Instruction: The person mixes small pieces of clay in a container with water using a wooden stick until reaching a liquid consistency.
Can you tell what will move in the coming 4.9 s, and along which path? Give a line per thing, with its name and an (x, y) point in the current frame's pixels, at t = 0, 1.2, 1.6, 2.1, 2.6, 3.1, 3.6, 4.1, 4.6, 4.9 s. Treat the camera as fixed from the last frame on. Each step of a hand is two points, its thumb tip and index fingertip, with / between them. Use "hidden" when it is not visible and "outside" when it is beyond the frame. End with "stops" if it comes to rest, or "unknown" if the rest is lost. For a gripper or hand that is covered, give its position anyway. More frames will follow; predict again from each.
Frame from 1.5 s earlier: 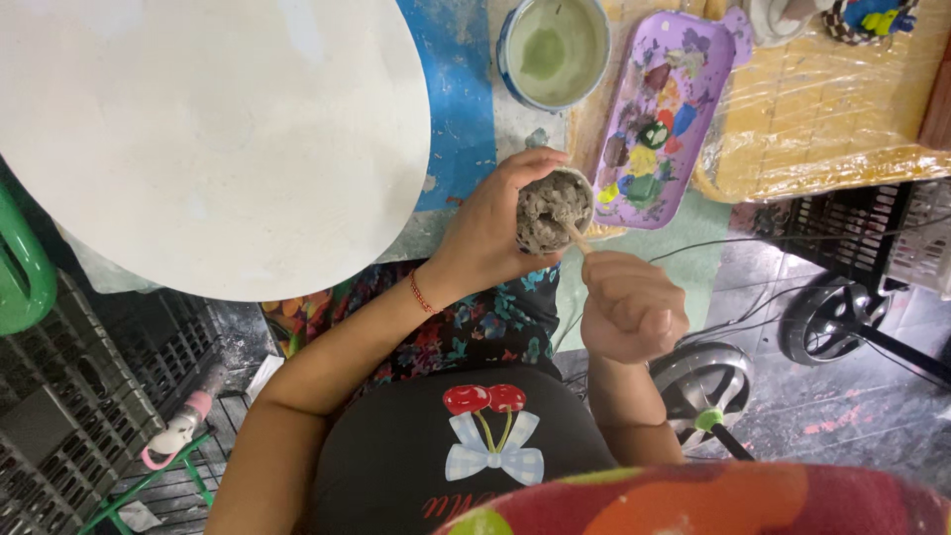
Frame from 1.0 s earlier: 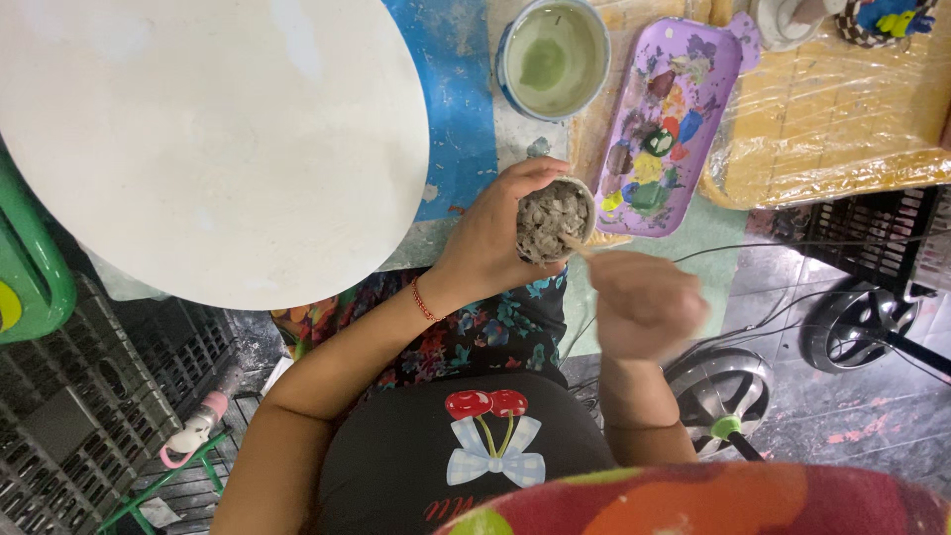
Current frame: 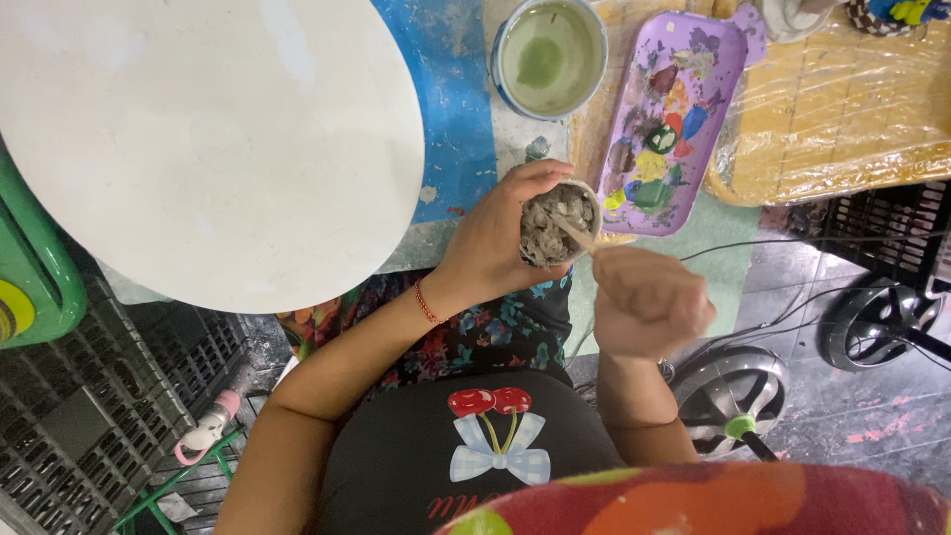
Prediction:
wooden stirring stick: (580, 238) (577, 241) (554, 243) (581, 252) (578, 239) (561, 247) (552, 234) (614, 274) (572, 218) (566, 237)
left hand: (570, 265)/(551, 183) (574, 264)/(549, 183) (575, 264)/(544, 179) (576, 263)/(551, 181) (581, 258)/(547, 181) (579, 262)/(554, 179) (556, 273)/(566, 161) (566, 261)/(546, 172) (562, 263)/(538, 166) (562, 266)/(539, 167)
right hand: (710, 287)/(658, 304) (757, 205)/(694, 252) (698, 215)/(647, 257) (779, 277)/(693, 310) (724, 324)/(660, 327) (633, 322)/(617, 331) (639, 264)/(611, 292) (783, 387)/(693, 378) (689, 313)/(627, 308) (556, 344)/(545, 322)

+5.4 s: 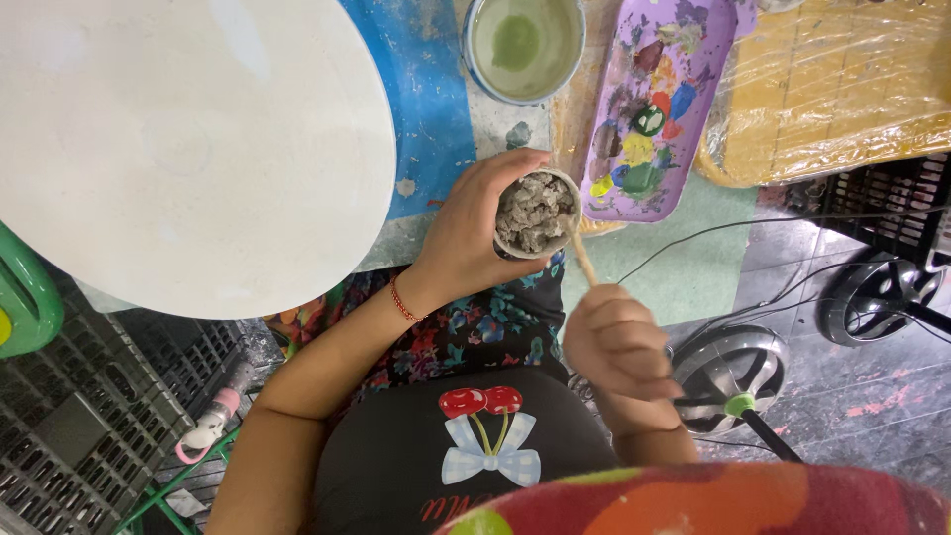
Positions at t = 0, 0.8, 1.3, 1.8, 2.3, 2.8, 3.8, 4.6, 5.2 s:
paper cup of gray clay: (536, 214) (531, 212) (512, 201) (510, 202) (506, 205) (512, 226) (517, 231) stops
wooden stirring stick: (584, 260) (566, 201) (550, 182) (548, 176) (539, 170) (542, 191) (550, 245) (531, 250) (545, 236)
left hand: (551, 256)/(533, 160) (545, 250)/(519, 165) (531, 242)/(500, 156) (532, 241)/(500, 153) (526, 245)/(499, 154) (522, 268)/(512, 176) (527, 272)/(521, 186) (525, 269)/(515, 183) (526, 271)/(518, 179)
right hand: (680, 393)/(613, 357) (687, 248)/(630, 261) (697, 176)/(642, 225) (707, 140)/(651, 198) (694, 109)/(651, 170) (701, 148)/(660, 193) (693, 320)/(686, 298) (625, 307)/(650, 304) (665, 225)/(625, 267)

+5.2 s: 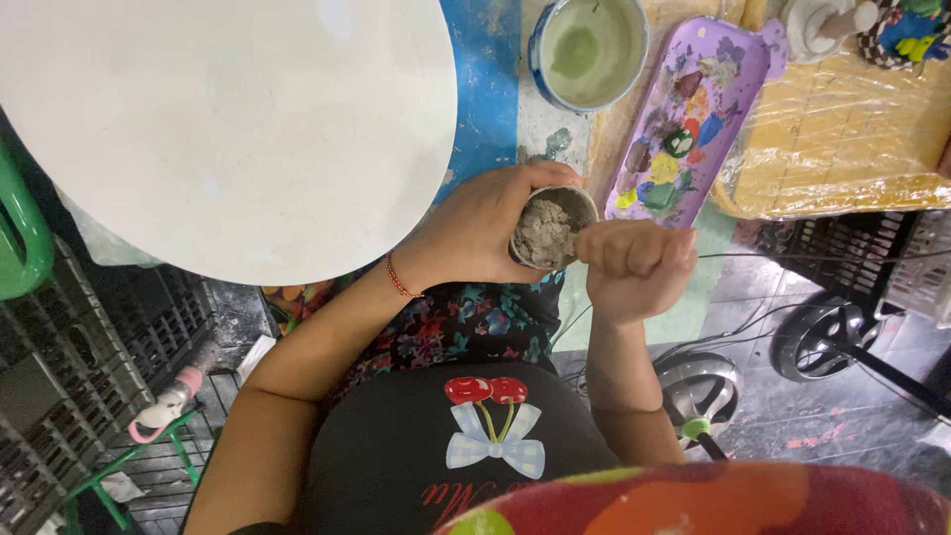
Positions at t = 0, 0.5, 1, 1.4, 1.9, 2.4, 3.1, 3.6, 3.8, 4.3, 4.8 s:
wooden stirring stick: (575, 238) (572, 265) (540, 254) (543, 261) (581, 236) (540, 237) (564, 254) (547, 225) (549, 229) (547, 231) (572, 252)
right hand: (699, 238)/(647, 276) (751, 298)/(684, 330) (527, 342)/(545, 329) (545, 361)/(572, 369) (747, 281)/(688, 308) (585, 282)/(573, 295) (754, 263)/(680, 302) (655, 247)/(609, 274) (694, 256)/(629, 281) (699, 285)/(630, 301) (730, 284)/(674, 312)

